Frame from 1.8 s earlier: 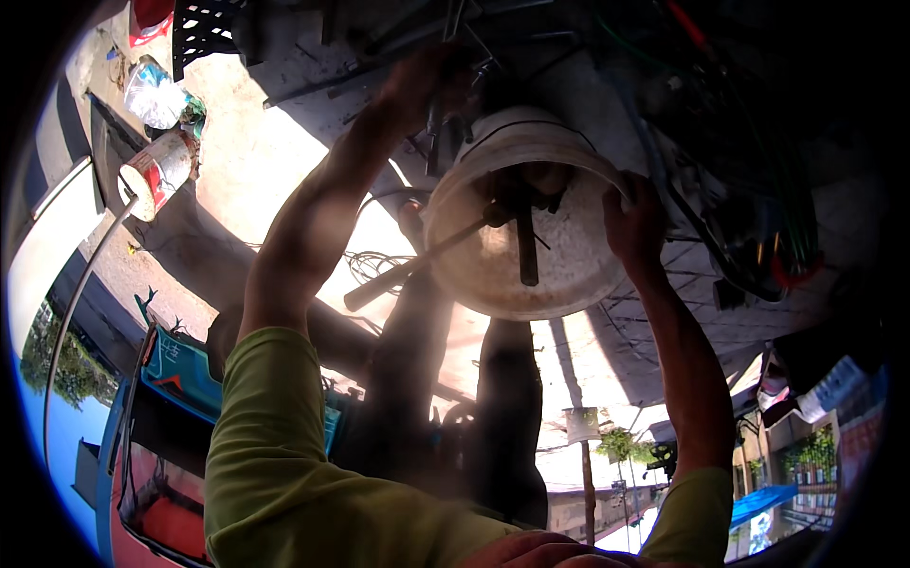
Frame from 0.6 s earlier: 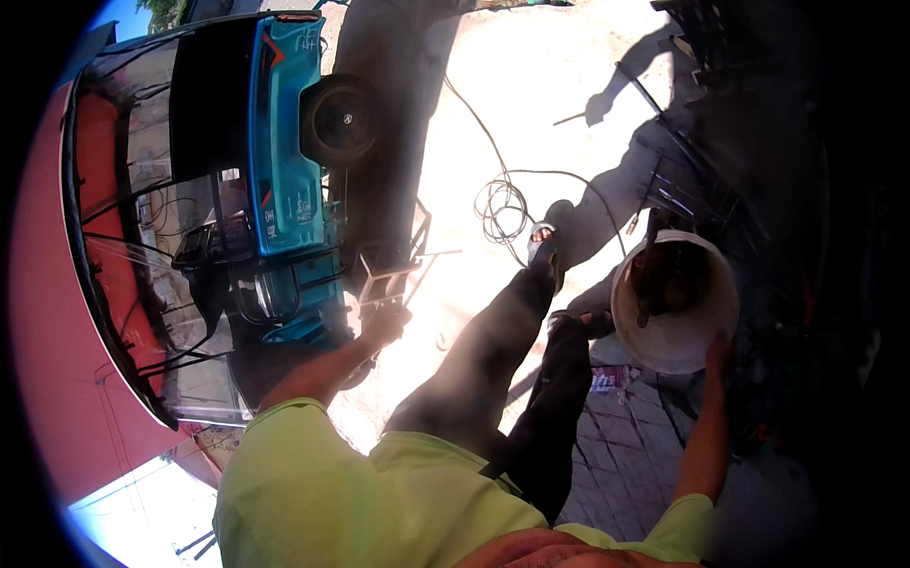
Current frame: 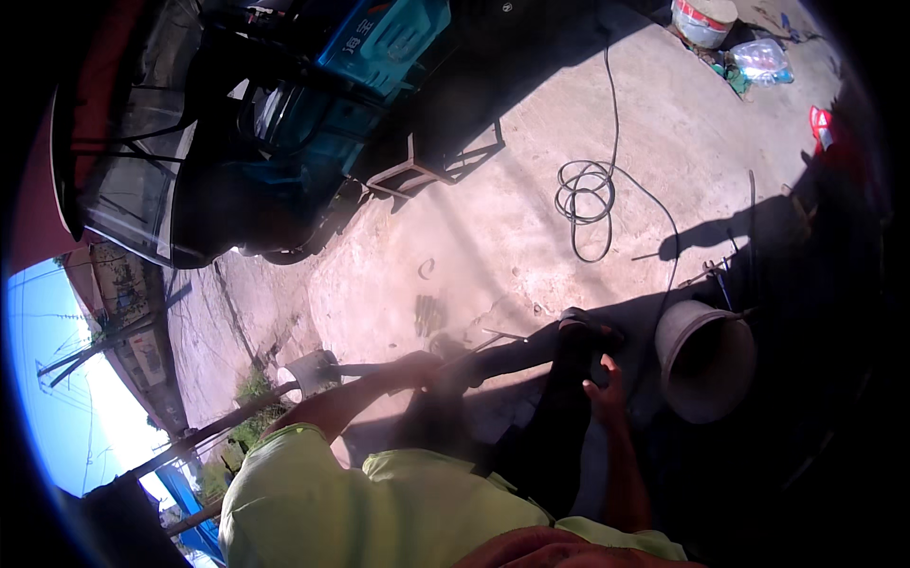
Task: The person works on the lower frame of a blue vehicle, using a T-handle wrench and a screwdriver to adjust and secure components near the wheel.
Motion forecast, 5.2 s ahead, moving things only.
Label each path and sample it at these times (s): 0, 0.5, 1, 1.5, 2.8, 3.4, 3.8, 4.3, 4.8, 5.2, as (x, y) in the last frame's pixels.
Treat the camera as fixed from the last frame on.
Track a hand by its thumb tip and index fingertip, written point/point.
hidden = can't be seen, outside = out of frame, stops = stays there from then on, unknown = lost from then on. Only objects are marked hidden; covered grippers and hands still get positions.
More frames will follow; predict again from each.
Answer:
T-handle socket wrench: (481, 345) (388, 404) (369, 380) (365, 317) (367, 243) (350, 247) (346, 241) (354, 237) (408, 230) (405, 231)
left hand: (444, 378)/(446, 377) (355, 413)/(363, 413) (335, 375)/(337, 365) (334, 354)/(339, 347) (341, 236)/(350, 235) (341, 229)/(346, 228) (320, 225)/(322, 225) (304, 209)/(303, 204) (314, 193)/(312, 190) (318, 195)/(315, 189)
right hand: (587, 383)/(605, 358) (413, 410)/(415, 410) (388, 379)/(388, 390) (382, 333)/(381, 339) (377, 256)/(375, 256) (353, 264)/(351, 260) (349, 260)/(346, 258) (359, 256)/(357, 254) (415, 244)/(417, 242) (412, 248)/(415, 244)

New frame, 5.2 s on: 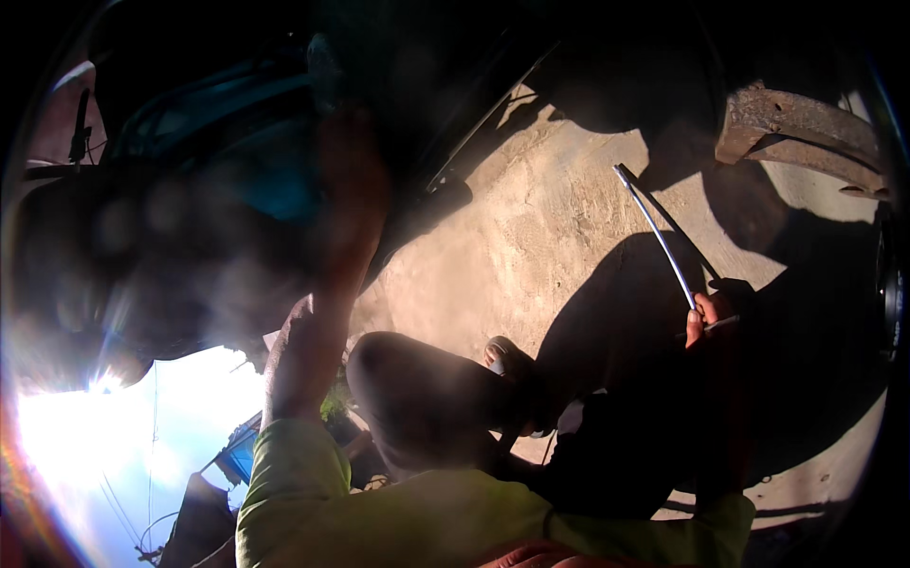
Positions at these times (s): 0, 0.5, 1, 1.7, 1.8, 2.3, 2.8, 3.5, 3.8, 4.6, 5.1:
T-handle socket wrench: (665, 244) (668, 246) (668, 246) (680, 264) (670, 263) (627, 322) (547, 365) (571, 380) (553, 378) (529, 347) (529, 334)
left hand: (369, 127)/(358, 108) (377, 120)/(369, 105) (381, 112)/(372, 97) (392, 136)/(392, 124) (416, 159)/(395, 142) (479, 236)/(451, 198) (422, 220)/(402, 170) (408, 205)/(386, 162) (387, 197)/(377, 158) (394, 208)/(377, 168) (394, 210)/(379, 168)
right hand: (694, 312)/(698, 297) (695, 315)/(700, 302) (694, 305)/(696, 294) (704, 305)/(692, 295) (700, 308)/(683, 298) (631, 374)/(628, 354) (567, 429)/(567, 401) (594, 413)/(585, 385) (569, 400)/(557, 376) (542, 369)/(522, 341) (546, 357)/(524, 330)

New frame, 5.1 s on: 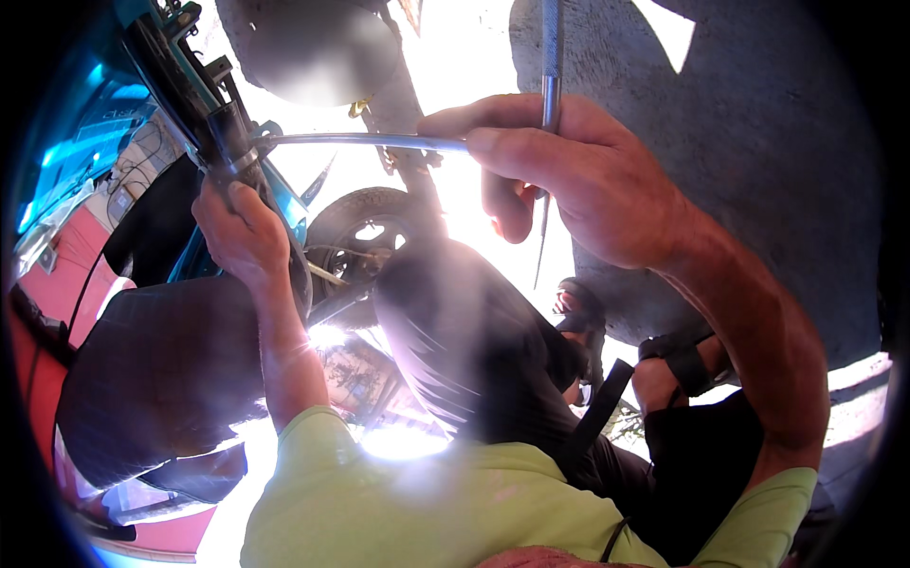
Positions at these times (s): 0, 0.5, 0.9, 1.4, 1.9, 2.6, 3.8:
T-handle socket wrench: (419, 142) (397, 152) (369, 141) (355, 156) (360, 156) (373, 150) (405, 131)
left hand: (235, 181)/(219, 167) (237, 178)/(219, 166) (240, 176)/(226, 164) (322, 142)/(379, 122) (327, 90)/(361, 73) (313, 85)/(343, 75) (304, 93)/(333, 74)
right hand: (485, 147)/(447, 156) (473, 181)/(446, 149) (524, 135)/(450, 107) (530, 115)/(444, 89) (595, 145)/(602, 123) (547, 121)/(565, 87) (558, 119)/(568, 129)

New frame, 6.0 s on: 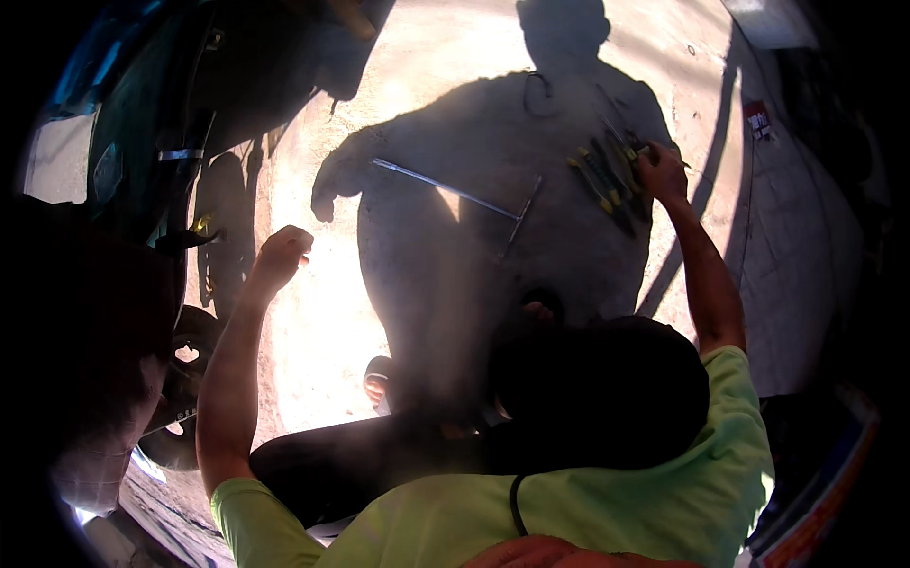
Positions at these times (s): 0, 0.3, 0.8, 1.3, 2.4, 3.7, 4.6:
yellow and black screwdriver: (636, 146) (639, 126) (312, 132) (303, 175) (252, 203) (254, 167) (256, 169)
left hand: (304, 239)/(307, 245) (295, 209)/(301, 212) (233, 160)/(235, 152) (187, 198)/(160, 143) (176, 209)/(151, 149) (186, 204)/(158, 151) (269, 146)/(286, 148)
right hand: (640, 153)/(649, 141) (647, 128)/(644, 128) (319, 133)/(323, 140) (314, 185)/(314, 196) (293, 192)/(281, 196) (287, 191)/(266, 163) (323, 168)/(328, 168)

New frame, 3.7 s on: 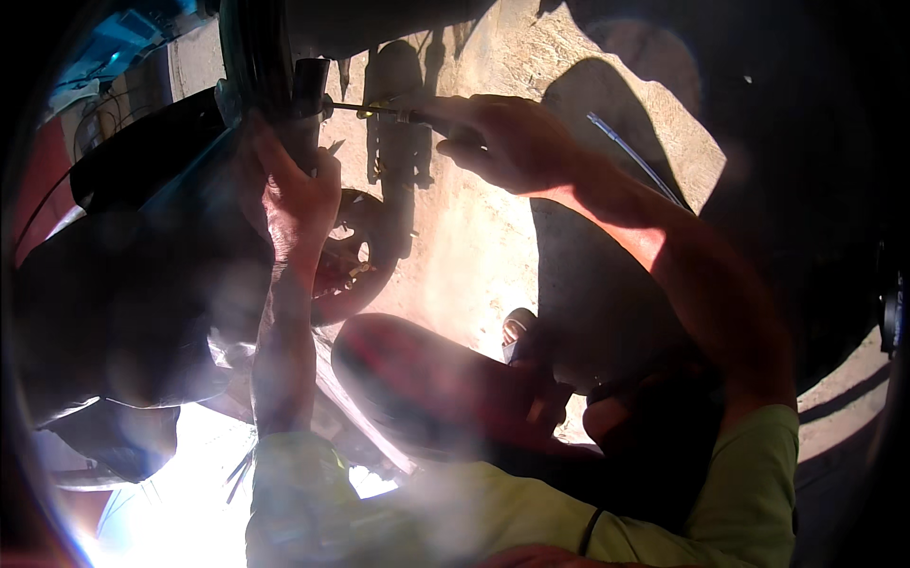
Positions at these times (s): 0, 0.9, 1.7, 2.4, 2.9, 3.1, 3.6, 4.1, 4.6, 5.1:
yellow and black screwdriver: (401, 115) (498, 96) (500, 70) (445, 108) (431, 126) (436, 141) (447, 155) (445, 154) (471, 144) (442, 153)
left hand: (318, 149)/(262, 108) (420, 91)/(452, 85) (387, 62)/(413, 64) (372, 97)/(402, 92) (246, 134)/(253, 120) (242, 85)/(252, 82) (257, 54)/(249, 63) (256, 53)/(250, 60) (336, 117)/(265, 79) (324, 126)/(269, 82)
right hand: (449, 149)/(421, 108) (506, 122)/(515, 117) (485, 49)/(488, 84) (453, 124)/(484, 127) (462, 141)/(456, 155) (455, 148)/(455, 170) (465, 166)/(461, 189) (463, 163)/(460, 187) (492, 158)/(485, 183) (465, 173)/(464, 196)

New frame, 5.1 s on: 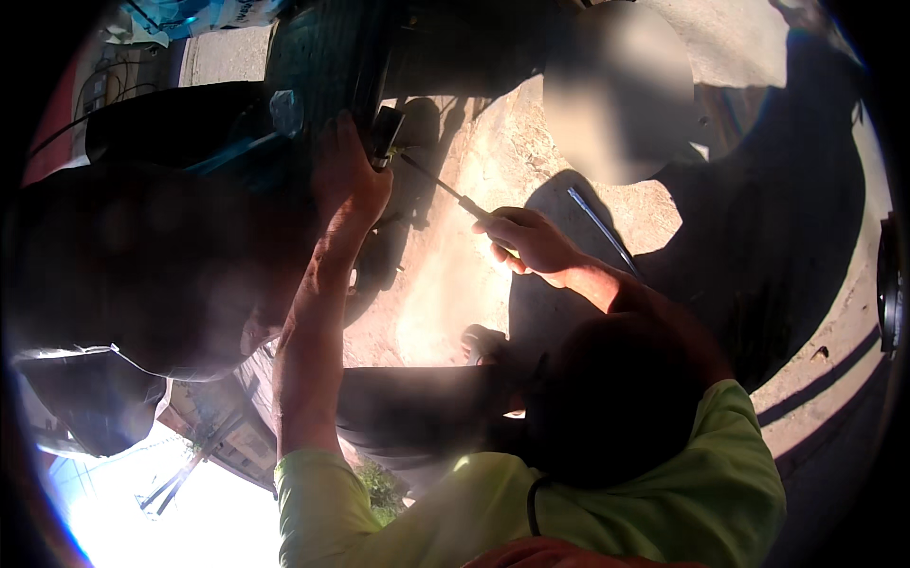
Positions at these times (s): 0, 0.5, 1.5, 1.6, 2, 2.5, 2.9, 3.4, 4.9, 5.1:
yellow and black screwdriver: (469, 206) (450, 208) (431, 200) (429, 200) (427, 202) (427, 199) (428, 200) (426, 193) (432, 187) (439, 187)
left hand: (375, 163)/(344, 112) (356, 165)/(330, 115) (353, 167)/(322, 118) (353, 167)/(322, 117) (353, 164)/(328, 116) stops
right hand: (485, 223)/(478, 240) (460, 233)/(443, 220) (444, 219)/(420, 210) (444, 221)/(419, 213) (441, 218)/(419, 220) (443, 218)/(418, 213) (445, 220)/(418, 212) (445, 237)/(431, 196) (445, 215)/(445, 209) (451, 196)/(447, 207)

